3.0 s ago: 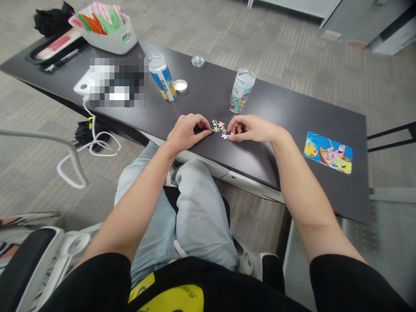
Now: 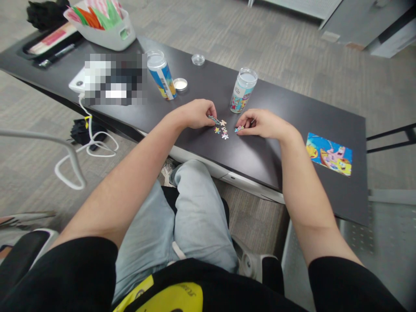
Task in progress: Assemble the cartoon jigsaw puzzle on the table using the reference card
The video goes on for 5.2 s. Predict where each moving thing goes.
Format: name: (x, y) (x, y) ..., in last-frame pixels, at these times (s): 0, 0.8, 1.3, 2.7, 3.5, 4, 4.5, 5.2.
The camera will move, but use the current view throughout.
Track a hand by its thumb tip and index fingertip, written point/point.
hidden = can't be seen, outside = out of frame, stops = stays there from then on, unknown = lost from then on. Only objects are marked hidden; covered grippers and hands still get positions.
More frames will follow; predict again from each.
bunch of colorful jigsaw pieces: (213, 119) (216, 127) (215, 128) (211, 101) (248, 60) (247, 57) hidden hidden
small bluish jigsaw piece: (238, 129) (237, 129) (237, 130) (235, 125) (256, 97) (259, 91) (263, 83) (264, 80)
left hand: (212, 126)/(213, 122) (215, 133)/(218, 130) (213, 132)/(216, 128) (213, 111)/(214, 106) (249, 71)/(255, 60) (249, 70)/(254, 58) (243, 94)/(241, 63) (238, 100)/(244, 74)
right hand: (236, 136)/(238, 131) (237, 137)/(238, 131) (236, 138)/(237, 130) (232, 133)/(236, 126) (246, 103)/(255, 97) (253, 94)/(259, 92) (262, 86)/(264, 86) (262, 85)/(260, 83)

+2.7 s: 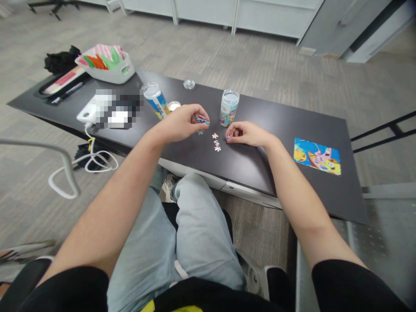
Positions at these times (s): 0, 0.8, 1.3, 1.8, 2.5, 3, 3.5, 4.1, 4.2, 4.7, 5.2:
clear jar with pale cartoon label: (229, 108) (229, 108) (229, 108) (228, 108) (228, 105) (195, 114) stops
bunch of colorful jigsaw pieces: (203, 120) (231, 84) (230, 82) hidden hidden hidden hidden hidden hidden hidden hidden
small bluish jigsaw piece: (227, 138) (240, 113) (243, 108) (245, 101) (246, 98) hidden hidden hidden hidden hidden hidden
left hand: (205, 127)/(206, 123) (233, 92)/(236, 83) (232, 91)/(236, 82) (231, 111)/(226, 85) (227, 116)/(229, 94) (203, 120)/(189, 100) (203, 123)/(189, 103) stops
right hand: (225, 145)/(228, 138) (232, 119)/(241, 113) (237, 111)/(244, 108) (244, 104)/(248, 103) (244, 103)/(244, 101) (215, 137)/(212, 135) (221, 144)/(217, 142) (215, 147)/(215, 142) stops

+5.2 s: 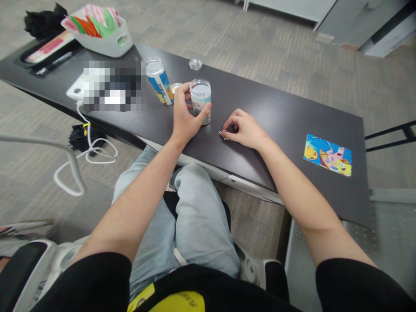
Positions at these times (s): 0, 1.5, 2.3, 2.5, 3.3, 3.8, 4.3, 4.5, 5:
clear jar with pale cartoon label: (202, 101) (202, 101) (207, 104) (210, 107) (221, 117) (229, 86) (205, 72) (198, 67) (198, 67)
blue SpongeBob picture puzzle: (328, 155) (328, 155) (328, 155) (328, 155) (328, 155) (328, 155) (328, 155) (328, 155) (287, 132)
bunch of pale pink jigsaw pieces: (223, 134) (228, 136) (234, 124) (241, 95) hidden hidden hidden hidden hidden
left hand: (212, 107)/(196, 87) (210, 109)/(194, 87) (218, 115)/(203, 92) (219, 117)/(207, 95) (224, 136)/(221, 100) (228, 133)/(225, 115) (227, 133)/(224, 114) (227, 130)/(224, 112) (227, 128)/(224, 111)
right hand: (220, 136)/(223, 132) (226, 141)/(227, 132) (224, 134)/(232, 126) (229, 98)/(245, 97) (215, 126)/(220, 104) (213, 94)/(233, 81) unknown

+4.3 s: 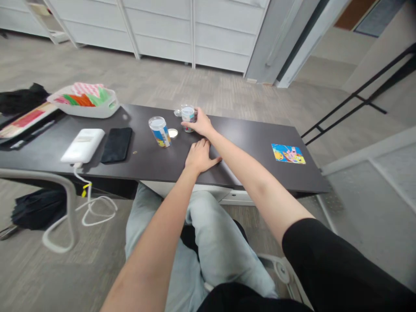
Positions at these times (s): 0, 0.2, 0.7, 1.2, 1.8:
blue SpongeBob picture puzzle: (288, 153) (288, 153) (262, 147) (234, 142) (236, 139)
left hand: (219, 157)/(212, 144) (219, 155)/(212, 143) (219, 154)/(212, 142) (223, 156)/(213, 136) (230, 154)/(225, 133)

